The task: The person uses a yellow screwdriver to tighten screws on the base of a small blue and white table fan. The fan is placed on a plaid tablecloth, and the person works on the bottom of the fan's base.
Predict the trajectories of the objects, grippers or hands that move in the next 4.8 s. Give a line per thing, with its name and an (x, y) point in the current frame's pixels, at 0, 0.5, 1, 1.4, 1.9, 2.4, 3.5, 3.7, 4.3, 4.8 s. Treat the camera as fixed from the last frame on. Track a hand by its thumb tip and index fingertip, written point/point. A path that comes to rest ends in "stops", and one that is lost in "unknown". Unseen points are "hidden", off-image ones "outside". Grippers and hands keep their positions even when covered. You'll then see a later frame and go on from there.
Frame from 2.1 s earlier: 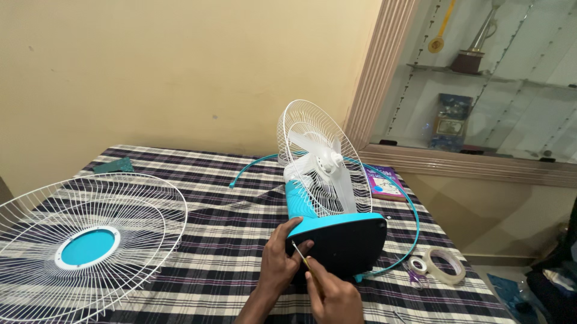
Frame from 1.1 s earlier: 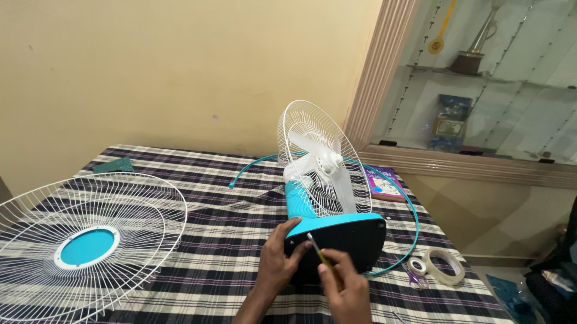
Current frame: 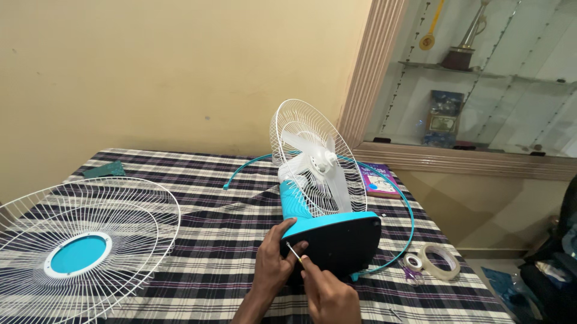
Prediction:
yellow screwdriver: (302, 260) (307, 270) (307, 262) (305, 260) (305, 262) (314, 268) (304, 262) (302, 262) (309, 271) (320, 259)
right hand: (306, 277)/(305, 257) (318, 267)/(301, 267) (311, 276)/(312, 259) (310, 275)/(310, 257) (309, 270)/(309, 256) (320, 266)/(306, 267) (310, 277)/(309, 261) (308, 280)/(306, 263) (320, 268)/(307, 265) (322, 269)/(322, 254)

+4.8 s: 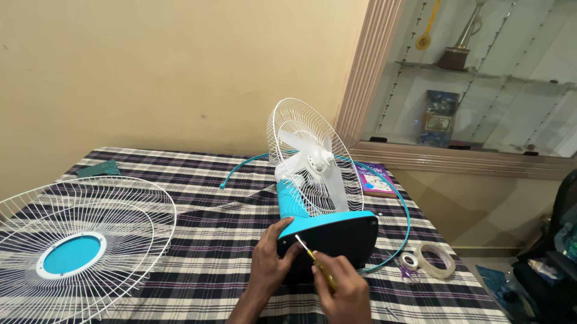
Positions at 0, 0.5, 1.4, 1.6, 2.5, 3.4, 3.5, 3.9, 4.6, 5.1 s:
yellow screwdriver: (316, 260) (300, 262) (297, 262) (299, 262) (298, 261) (299, 260) (299, 260) (296, 261) (302, 275) (298, 260)
right hand: (317, 270)/(317, 254) (306, 276)/(305, 260) (300, 277)/(302, 261) (303, 268)/(299, 263) (303, 277)/(302, 259) (304, 275)/(305, 260) (303, 276)/(303, 260) (300, 279)/(301, 260) (312, 271)/(300, 271) (304, 275)/(304, 259)

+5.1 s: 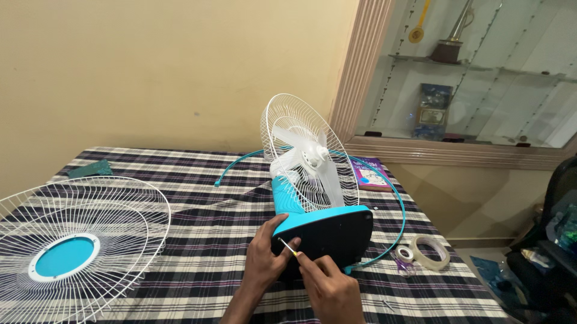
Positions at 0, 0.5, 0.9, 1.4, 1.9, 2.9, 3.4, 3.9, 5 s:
yellow screwdriver: (296, 254) (296, 253) (297, 253) (298, 258) (308, 256) (302, 256) (297, 256) (298, 255) (298, 260)
left hand: (300, 241)/(287, 216) (300, 240)/(287, 215) (301, 240)/(287, 214) (299, 238)/(285, 215) (297, 239)/(285, 213) (296, 240)/(281, 217) (299, 238)/(281, 217) (299, 238)/(282, 215) (296, 243)/(277, 205)
right hand: (302, 268)/(301, 253) (302, 269)/(301, 252) (311, 266)/(302, 250) (299, 263)/(295, 254) (316, 260)/(305, 251) (310, 270)/(306, 256) (312, 271)/(301, 257) (302, 264)/(305, 251) (304, 274)/(305, 254)

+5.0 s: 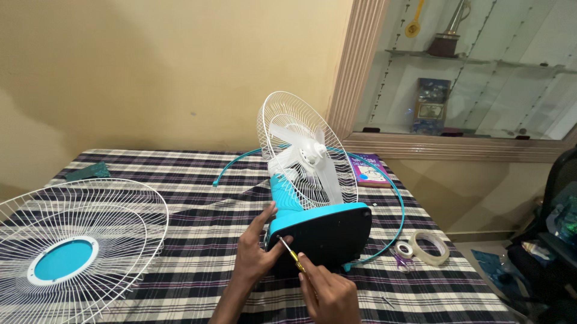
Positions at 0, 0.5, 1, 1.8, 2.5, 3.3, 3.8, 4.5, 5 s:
yellow screwdriver: (296, 258) (293, 255) (291, 257) (291, 255) (289, 260) (311, 248) (306, 258) (308, 262) (301, 265)
left hand: (294, 241)/(274, 204) (293, 240)/(281, 213) (292, 239)/(280, 215) (292, 239)/(279, 215) (296, 239)/(280, 216) (292, 237)/(277, 214) (293, 240)/(277, 213) (296, 243)/(281, 215) (297, 242)/(276, 212)
right hand: (303, 272)/(303, 252) (302, 273)/(301, 253) (299, 272)/(299, 253) (300, 269)/(297, 250) (296, 264)/(283, 258) (316, 252)/(308, 247) (308, 267)/(311, 251) (309, 270)/(313, 254) (304, 271)/(306, 262)

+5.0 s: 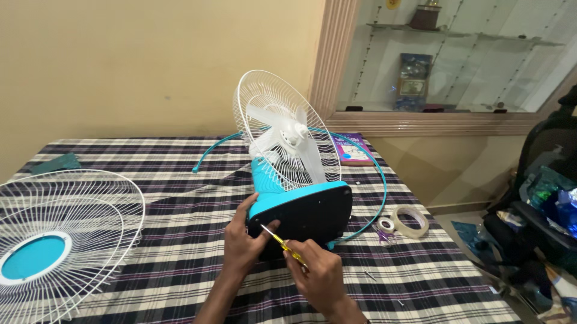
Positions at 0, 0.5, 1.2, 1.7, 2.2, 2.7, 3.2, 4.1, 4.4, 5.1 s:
yellow screwdriver: (284, 246) (292, 241) (279, 238) (278, 235) (277, 233) (278, 236) (283, 240) (283, 239) (278, 236) (277, 238)
right hand: (287, 251)/(288, 243) (294, 247)/(295, 234) (285, 250)/(285, 232) (284, 248)/(284, 231) (285, 248)/(284, 230) (285, 247)/(286, 233) (296, 246)/(286, 243) (289, 250)/(291, 232) (286, 251)/(284, 229) (284, 251)/(282, 230)

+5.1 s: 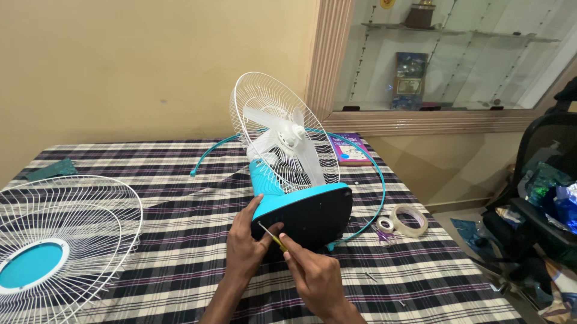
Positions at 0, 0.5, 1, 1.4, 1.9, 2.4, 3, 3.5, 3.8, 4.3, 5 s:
yellow screwdriver: (279, 241) (278, 241) (277, 242) (283, 249) (308, 228) (284, 243) (283, 239) (281, 237) (284, 242) (295, 238) (282, 237)
right hand: (286, 254)/(283, 233) (287, 251)/(283, 235) (283, 253)/(280, 239) (292, 249)/(275, 253) (316, 232)/(305, 228) (288, 253)/(290, 238) (288, 250)/(288, 234) (286, 249)/(288, 233) (288, 249)/(288, 241) (304, 237)/(297, 242) (291, 251)/(287, 235)

